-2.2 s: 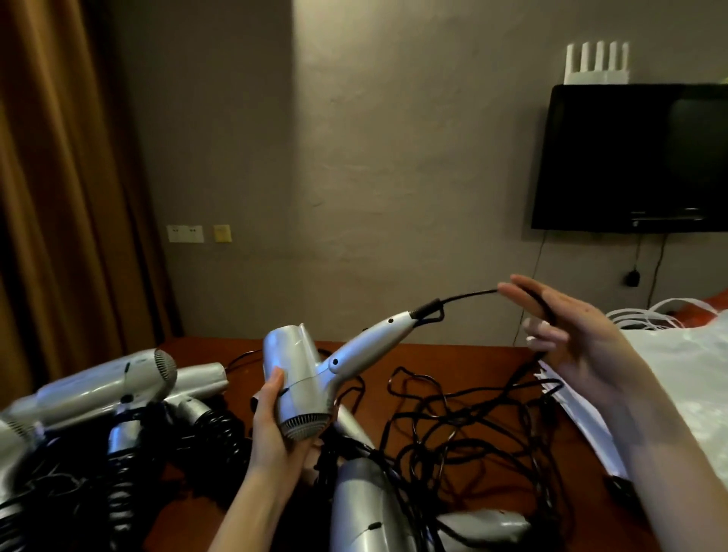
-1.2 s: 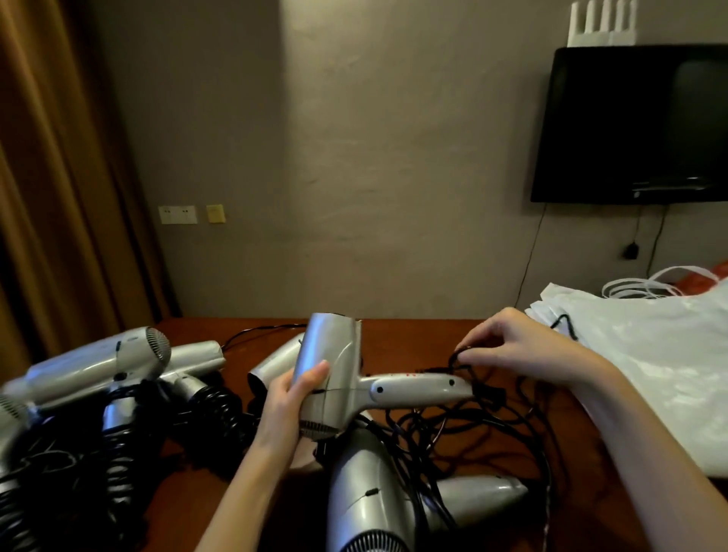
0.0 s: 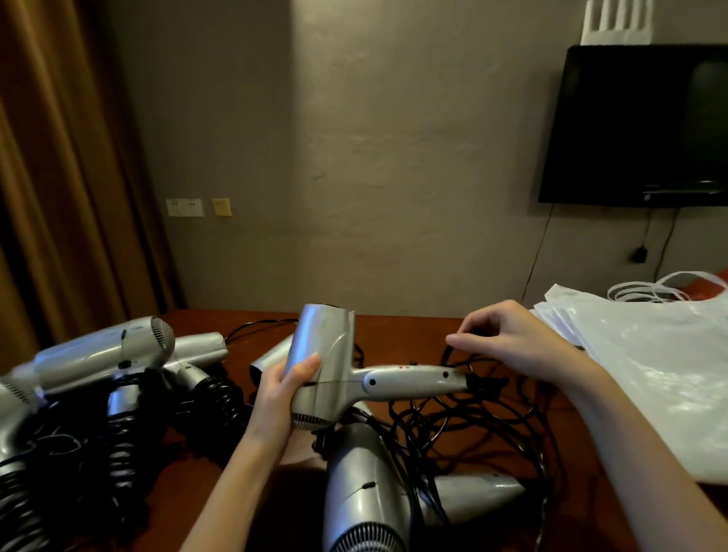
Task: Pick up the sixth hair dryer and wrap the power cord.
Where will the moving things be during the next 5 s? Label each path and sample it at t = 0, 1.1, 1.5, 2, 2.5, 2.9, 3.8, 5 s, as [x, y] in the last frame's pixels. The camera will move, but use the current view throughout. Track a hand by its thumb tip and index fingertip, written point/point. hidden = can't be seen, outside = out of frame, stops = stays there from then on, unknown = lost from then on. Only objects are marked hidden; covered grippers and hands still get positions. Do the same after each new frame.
silver hair dryer: [338, 376] [337, 378] [329, 371] [301, 359] [327, 359] [337, 370] [310, 352] [321, 357]
black power cord: [478, 407] [477, 410] [467, 409] [441, 393] [462, 389] [477, 401] [451, 399] [458, 393]
left hand: [327, 364]/[338, 366] [324, 364]/[346, 373] [317, 356]/[327, 358] [282, 346]/[298, 352] [308, 354]/[343, 354] [320, 363]/[347, 363] [298, 348]/[309, 348] [300, 346]/[339, 350]
right hand: [442, 340]/[451, 350] [448, 390]/[462, 390] [431, 340]/[423, 359] [401, 347]/[371, 322] [420, 366]/[444, 383] [453, 361]/[453, 366] [426, 328]/[419, 333] [433, 356]/[445, 358]

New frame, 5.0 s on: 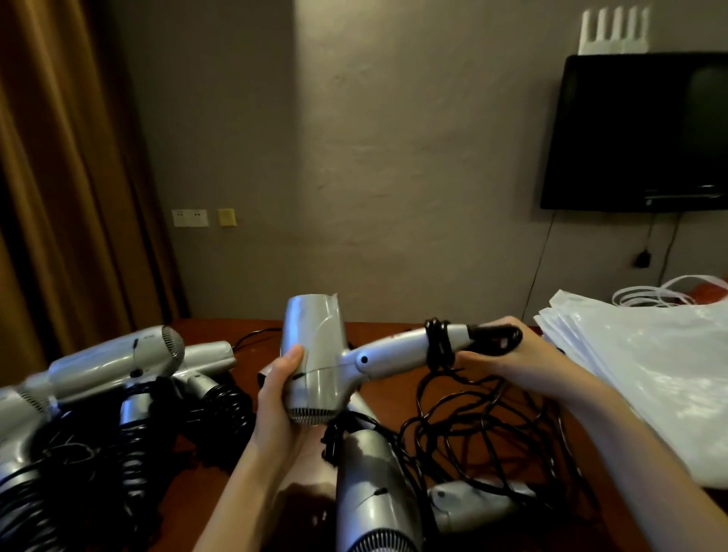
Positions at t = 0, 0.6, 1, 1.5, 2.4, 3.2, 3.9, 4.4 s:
silver hair dryer: [332, 363] [355, 378] [355, 379] [355, 376] [328, 364] [326, 351] [365, 376] [357, 380]
black power cord: [469, 398] [486, 406] [483, 399] [478, 388] [455, 390] [436, 363] [462, 383] [481, 397]
left hand: [313, 351]/[349, 357] [346, 373]/[356, 370] [345, 378]/[360, 370] [351, 374]/[354, 367] [317, 350]/[322, 357] [305, 341]/[345, 347] [348, 361]/[370, 363] [339, 366]/[365, 375]
right hand: [443, 361]/[455, 363] [457, 356]/[456, 347] [441, 355]/[448, 357] [435, 339]/[444, 335] [436, 315]/[423, 352] [416, 372]/[415, 366] unknown

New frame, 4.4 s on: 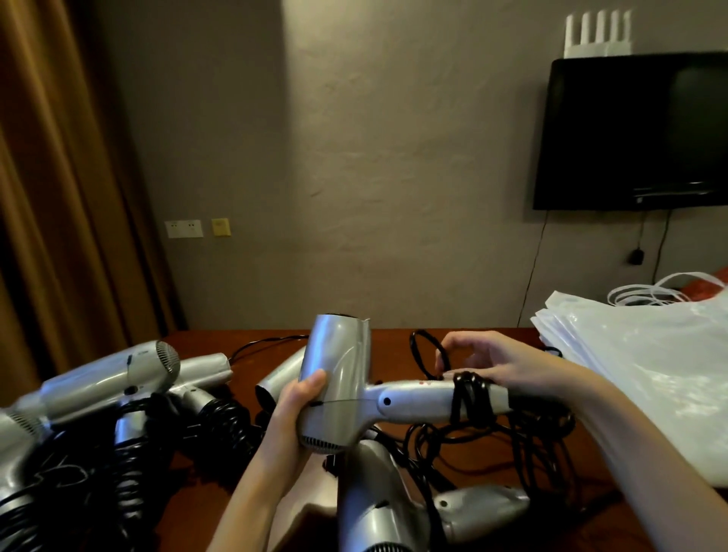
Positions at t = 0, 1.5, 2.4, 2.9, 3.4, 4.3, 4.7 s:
silver hair dryer: [353, 392] [315, 367] [351, 394] [362, 399] [337, 381] [306, 366] [330, 370]
black power cord: [478, 404] [420, 352] [472, 413] [483, 414] [449, 394] [398, 330] [422, 339]
left hand: [334, 379]/[362, 385] [308, 362]/[310, 360] [340, 382]/[353, 379] [356, 388]/[352, 373] [330, 384]/[331, 365] [278, 359]/[323, 363] [306, 365]/[338, 364]
right hand: [436, 384]/[430, 367] [405, 392]/[411, 402] [473, 390]/[478, 392] [461, 368]/[502, 366] [438, 365]/[405, 349] [406, 359]/[407, 402] [419, 374]/[456, 393]

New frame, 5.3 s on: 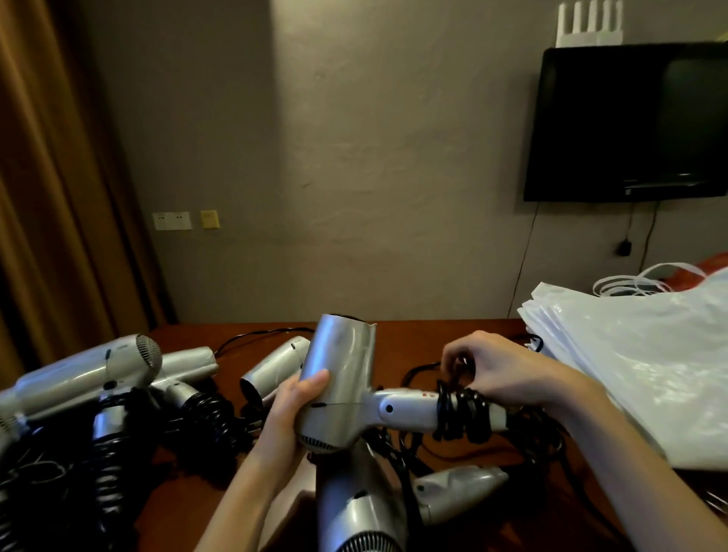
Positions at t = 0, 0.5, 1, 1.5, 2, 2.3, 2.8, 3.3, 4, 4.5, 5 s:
silver hair dryer: [354, 395] [334, 379] [315, 368] [296, 358] [291, 358] [293, 357] [304, 357] [305, 359] [312, 368] [322, 372] [340, 389]
black power cord: [469, 415] [434, 388] [407, 368] [388, 330] [379, 322] [382, 317] [388, 320] [389, 320] [419, 357] [427, 366] [452, 408]
left hand: [338, 386]/[354, 381] [327, 370]/[333, 366] [308, 368]/[310, 354] [274, 355]/[292, 353] [265, 351]/[299, 350] [266, 354]/[309, 350] [269, 347]/[315, 349] [277, 351]/[316, 346] [282, 356]/[336, 362] [290, 361]/[338, 365] [326, 380]/[344, 377]
right hand: [439, 400]/[444, 387] [404, 352]/[401, 343] [401, 361]/[392, 357] [373, 381]/[371, 338] [372, 362]/[352, 364] [372, 362]/[367, 343] [359, 369]/[361, 359] [354, 369]/[348, 349] [415, 380]/[416, 373] [438, 377]/[420, 382] [427, 395]/[435, 393]

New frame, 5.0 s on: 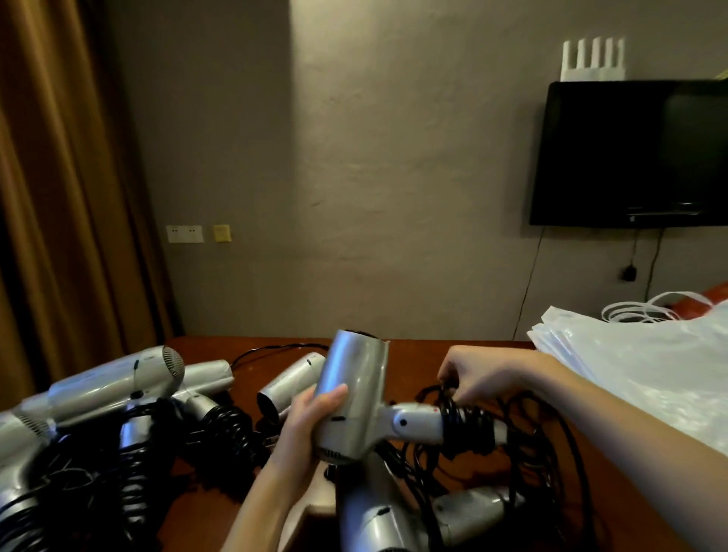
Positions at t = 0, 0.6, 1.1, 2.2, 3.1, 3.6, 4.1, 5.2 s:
silver hair dryer: [363, 405] [359, 392] [356, 393] [327, 376] [349, 389] [320, 376] [332, 376] [354, 391]
black power cord: [469, 428] [461, 394] [456, 397] [413, 341] [437, 386] [403, 350] [418, 349] [437, 391]
left hand: [354, 396]/[364, 393] [357, 394]/[354, 377] [351, 389]/[350, 378] [302, 365]/[337, 366] [345, 386]/[345, 374] [313, 380]/[315, 371] [309, 369]/[331, 368] [357, 392]/[348, 374]
right hand: [444, 414]/[453, 412] [423, 354]/[422, 362] [453, 361]/[424, 367] [406, 390]/[435, 419] [434, 362]/[415, 369] [406, 391]/[382, 384] [405, 396]/[446, 428] [425, 357]/[420, 363]

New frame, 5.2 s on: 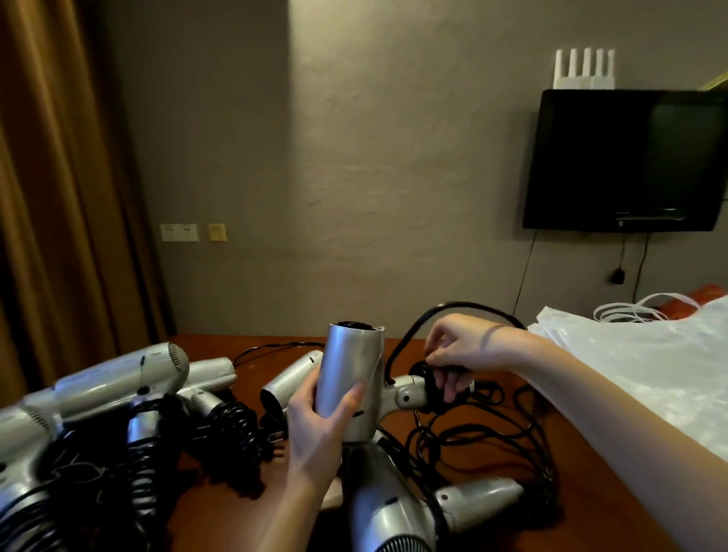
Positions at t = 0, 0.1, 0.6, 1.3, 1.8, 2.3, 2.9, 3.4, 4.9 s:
silver hair dryer: [359, 387] [360, 385] [338, 378] [321, 376] [327, 370] [349, 378] [400, 411] [396, 406] [343, 376]
black power cord: [438, 387] [436, 386] [410, 369] [392, 344] [400, 335] [432, 358] [488, 442] [475, 431] [417, 348]
left hand: [364, 387]/[352, 371] [364, 387]/[353, 369] [341, 377]/[332, 362] [321, 367]/[311, 370] [310, 365]/[324, 364] [328, 363]/[358, 373] [390, 404]/[398, 388] [402, 412]/[390, 378] [324, 365]/[358, 372]
right hand: [427, 354]/[422, 360] [428, 356]/[427, 366] [430, 369]/[414, 368] [397, 379]/[383, 374] [408, 372]/[419, 412] [419, 393]/[422, 419] [446, 408]/[464, 411] [425, 383]/[425, 398] [400, 396]/[418, 424]

